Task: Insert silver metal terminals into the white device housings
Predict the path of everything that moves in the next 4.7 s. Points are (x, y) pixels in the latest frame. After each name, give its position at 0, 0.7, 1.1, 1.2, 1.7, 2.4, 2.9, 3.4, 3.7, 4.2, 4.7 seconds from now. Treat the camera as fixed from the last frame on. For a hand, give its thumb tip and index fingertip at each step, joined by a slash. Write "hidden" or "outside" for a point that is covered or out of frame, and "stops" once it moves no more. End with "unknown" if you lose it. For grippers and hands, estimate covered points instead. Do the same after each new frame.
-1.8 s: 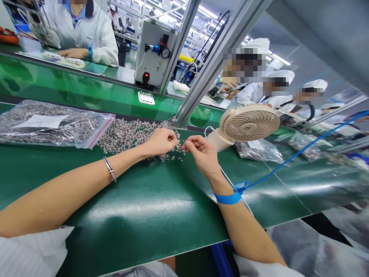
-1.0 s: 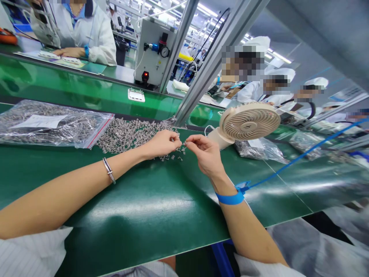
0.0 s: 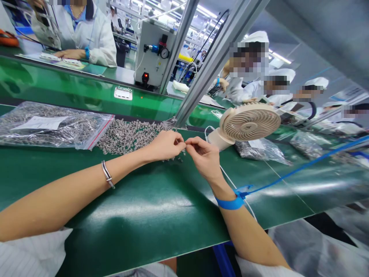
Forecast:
left hand: (183, 145)/(183, 149) (180, 142)/(182, 144) (178, 144)/(177, 148) (178, 144)/(175, 148) (182, 145)/(175, 150) (178, 143)/(175, 147) (175, 143)/(167, 141) (176, 145)/(176, 147) (174, 147)/(169, 150) (176, 140)/(173, 143) (185, 150)/(178, 151)
right hand: (186, 145)/(184, 146) (185, 142)/(182, 147) (182, 146)/(184, 144) (182, 146)/(183, 145) (181, 144)/(178, 142) (181, 146)/(182, 145) (177, 149)/(181, 145) (179, 148)/(179, 150) (177, 150)/(176, 155) (183, 145)/(182, 147) (177, 152)/(180, 146)

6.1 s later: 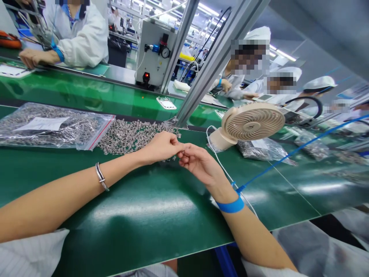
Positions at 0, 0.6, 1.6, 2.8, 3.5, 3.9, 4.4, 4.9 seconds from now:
left hand: (187, 146)/(178, 152) (178, 147)/(175, 152) (179, 148)/(172, 153) (186, 139)/(177, 155) (180, 149)/(175, 154) (181, 147)/(172, 151) (178, 147)/(174, 150) (177, 167)/(171, 168)
right hand: (183, 151)/(181, 150) (182, 152)/(183, 152) (185, 145)/(186, 148) (184, 150)/(183, 152) (181, 151)/(181, 150) (181, 150)/(181, 150) (182, 150)/(182, 148) (183, 147)/(183, 143)

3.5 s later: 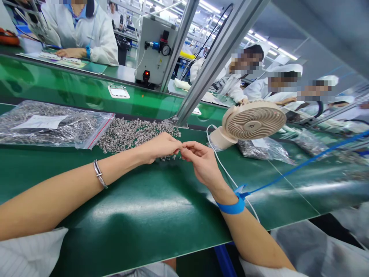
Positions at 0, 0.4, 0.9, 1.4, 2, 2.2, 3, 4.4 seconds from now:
left hand: (179, 148)/(175, 153) (181, 146)/(171, 149) (178, 146)/(174, 149) (177, 166)/(171, 167) (180, 151)/(181, 154) (179, 147)/(179, 151) (175, 147)/(175, 152) (180, 144)/(182, 147)

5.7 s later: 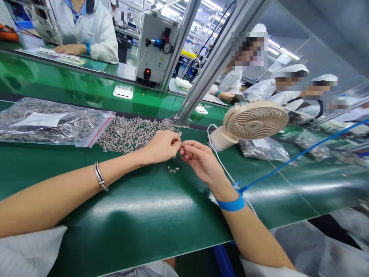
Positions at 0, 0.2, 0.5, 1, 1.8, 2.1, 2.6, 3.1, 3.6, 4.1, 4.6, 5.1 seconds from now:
left hand: (175, 143)/(180, 150) (175, 144)/(175, 152) (174, 144)/(173, 151) (177, 146)/(175, 153) (177, 146)/(175, 151) (177, 144)/(173, 149) (180, 141)/(179, 148) (184, 146)/(185, 149) (180, 144)/(179, 151) (183, 145)/(178, 152) (178, 142)/(176, 149) (179, 141)/(177, 146)
right hand: (183, 146)/(183, 146) (183, 146)/(185, 146) (183, 145)/(184, 144) (184, 145)/(185, 145) (191, 145)/(188, 145) (190, 148)/(186, 148) (182, 151)/(180, 152) (185, 145)/(187, 144) (191, 142)/(191, 144) (184, 146)/(183, 144) stops

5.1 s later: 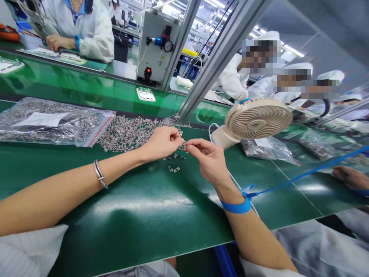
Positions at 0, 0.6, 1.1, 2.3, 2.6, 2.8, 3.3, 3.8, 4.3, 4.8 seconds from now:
left hand: (180, 140)/(178, 145) (182, 144)/(179, 149) (180, 142)/(176, 148) (184, 144)/(181, 150) (185, 145)/(182, 151) (186, 150)/(184, 156) (182, 144)/(183, 150) stops
right hand: (186, 146)/(185, 145) (189, 143)/(193, 142) (188, 145)/(190, 143) (188, 145)/(189, 144) (188, 146)/(190, 146) (188, 146)/(191, 146) (190, 144)/(193, 145) (188, 143)/(187, 140) (190, 144)/(193, 142) (187, 147)/(190, 144)

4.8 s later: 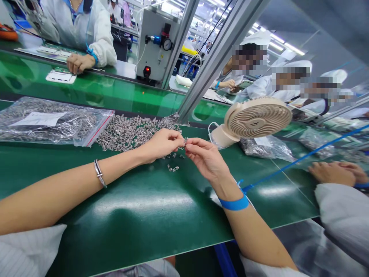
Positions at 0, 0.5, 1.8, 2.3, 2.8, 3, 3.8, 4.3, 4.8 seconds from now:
small bunch of silver metal terminals: (174, 168) (174, 168) (174, 168) (174, 168) (182, 170) (176, 181) hidden hidden hidden
silver metal terminal: (186, 142) (184, 143) (185, 142) (186, 147) (186, 148) (184, 150) hidden hidden hidden
left hand: (183, 143)/(182, 149) (183, 143)/(182, 149) (182, 142)/(180, 149) (184, 147)/(181, 154) (175, 170)/(172, 173) (172, 179)/(167, 178) (179, 162)/(174, 143) (181, 168)/(181, 152) (185, 174)/(176, 168)
right hand: (185, 147)/(189, 144) (184, 147)/(187, 144) (186, 145)/(189, 144) (186, 148)/(189, 148) (187, 147)/(189, 146) (185, 149)/(187, 149) (185, 144)/(179, 139) (181, 142)/(176, 138) (185, 140)/(185, 151)

